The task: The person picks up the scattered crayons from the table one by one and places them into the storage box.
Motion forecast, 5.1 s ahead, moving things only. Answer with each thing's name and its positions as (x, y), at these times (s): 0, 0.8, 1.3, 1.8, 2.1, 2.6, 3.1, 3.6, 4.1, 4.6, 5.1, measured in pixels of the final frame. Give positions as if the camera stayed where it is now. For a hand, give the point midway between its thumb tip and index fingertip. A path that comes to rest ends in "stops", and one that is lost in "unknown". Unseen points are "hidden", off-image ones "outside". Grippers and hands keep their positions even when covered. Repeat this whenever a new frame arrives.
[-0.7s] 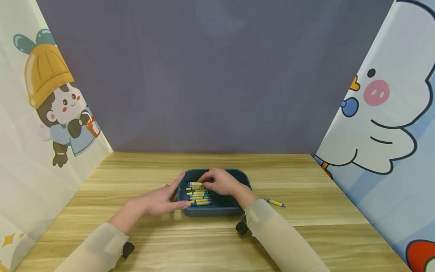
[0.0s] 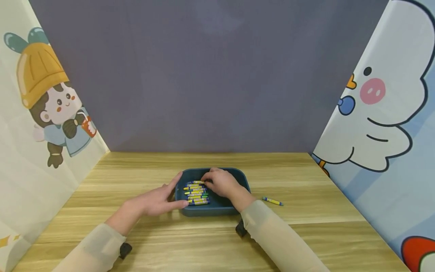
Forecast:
blue crayon with yellow wrapper: (273, 201) (273, 201) (273, 201) (273, 201) (273, 201) (273, 201) (273, 201) (274, 202) (273, 189) (260, 178) (233, 178)
right hand: (204, 184) (207, 184) (205, 184) (207, 179) (227, 174) (264, 189) (278, 205) (278, 205) (278, 190) (266, 180) (238, 179)

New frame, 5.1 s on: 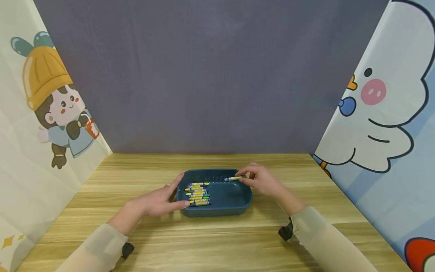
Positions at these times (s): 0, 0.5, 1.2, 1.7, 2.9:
blue crayon with yellow wrapper: (234, 178) (219, 180) (218, 184) stops
right hand: (239, 180) (223, 181) (224, 184) stops

